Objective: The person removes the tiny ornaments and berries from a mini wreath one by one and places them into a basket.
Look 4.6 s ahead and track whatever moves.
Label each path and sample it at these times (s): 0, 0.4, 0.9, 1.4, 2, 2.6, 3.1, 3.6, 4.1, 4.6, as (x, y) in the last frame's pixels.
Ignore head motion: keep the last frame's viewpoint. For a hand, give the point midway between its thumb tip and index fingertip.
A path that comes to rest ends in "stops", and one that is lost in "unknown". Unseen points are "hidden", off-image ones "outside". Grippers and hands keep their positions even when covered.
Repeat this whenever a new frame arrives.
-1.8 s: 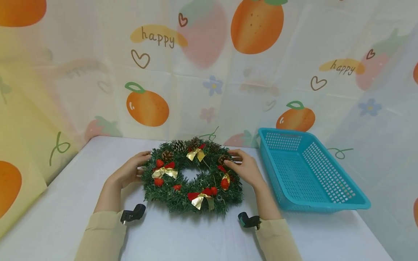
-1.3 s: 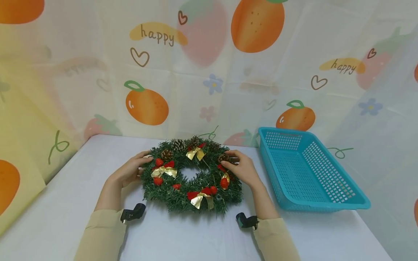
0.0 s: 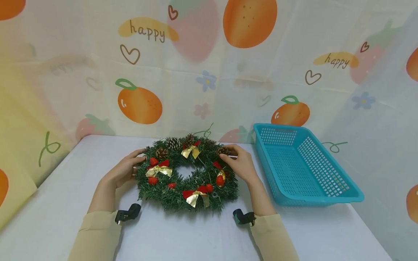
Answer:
round brown pine cone: (225, 152) (230, 147) (241, 142) (250, 141) (263, 140) (272, 141) (278, 144) (283, 148) (289, 151) hidden
right hand: (218, 150) (224, 146) (235, 141) (244, 139) (258, 137) (267, 140) (274, 142) (278, 145) (285, 147) (285, 150)

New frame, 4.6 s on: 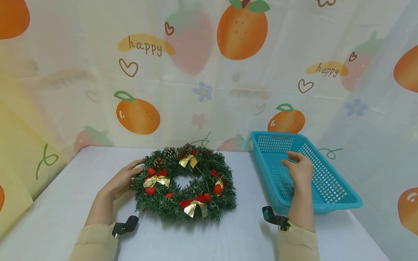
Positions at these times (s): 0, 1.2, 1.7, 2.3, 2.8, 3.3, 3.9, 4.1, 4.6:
right hand: (281, 156) (275, 149) (254, 142) (232, 134) (219, 133) (211, 137) (206, 142) (205, 144) (204, 147)

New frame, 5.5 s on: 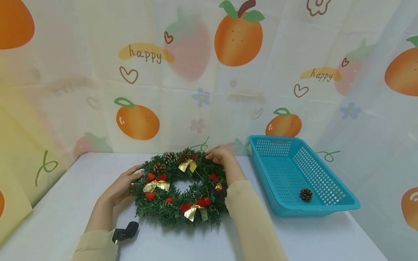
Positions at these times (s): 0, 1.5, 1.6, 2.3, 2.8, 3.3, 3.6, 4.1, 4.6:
small frosted pine cone: (207, 156) hidden hidden (225, 143) (237, 141) (249, 143) (255, 145) (265, 146) (273, 150)

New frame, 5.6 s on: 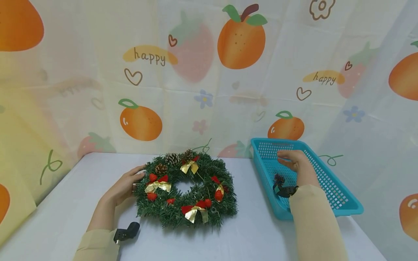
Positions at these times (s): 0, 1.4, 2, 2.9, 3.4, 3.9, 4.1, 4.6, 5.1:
right hand: (274, 152) (265, 138) (253, 135) (229, 135) (217, 138) (201, 140) (196, 141) (188, 144) (185, 147)

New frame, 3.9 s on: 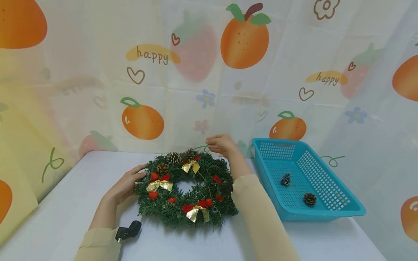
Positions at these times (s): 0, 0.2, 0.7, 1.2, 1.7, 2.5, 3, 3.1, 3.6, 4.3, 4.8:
small brown pine cone: (190, 154) (190, 154) (190, 154) (191, 153) (190, 154) (191, 153) (192, 151) (192, 151) (193, 145) (206, 138) (221, 136)
right hand: (203, 139) (198, 141) (190, 143) (187, 146) (187, 149) (189, 148) (190, 145) (191, 144) (193, 139) (206, 133) (221, 131)

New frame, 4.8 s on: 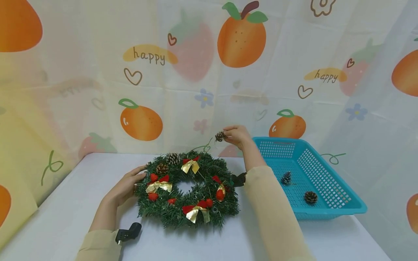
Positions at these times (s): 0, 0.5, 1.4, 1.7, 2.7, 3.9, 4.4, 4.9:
small brown pine cone: (220, 136) (238, 136) (274, 145) (279, 150) (279, 157) (275, 160) stops
right hand: (220, 131) (239, 131) (276, 140) (280, 145) (281, 151) (281, 146) (279, 142) (273, 136)

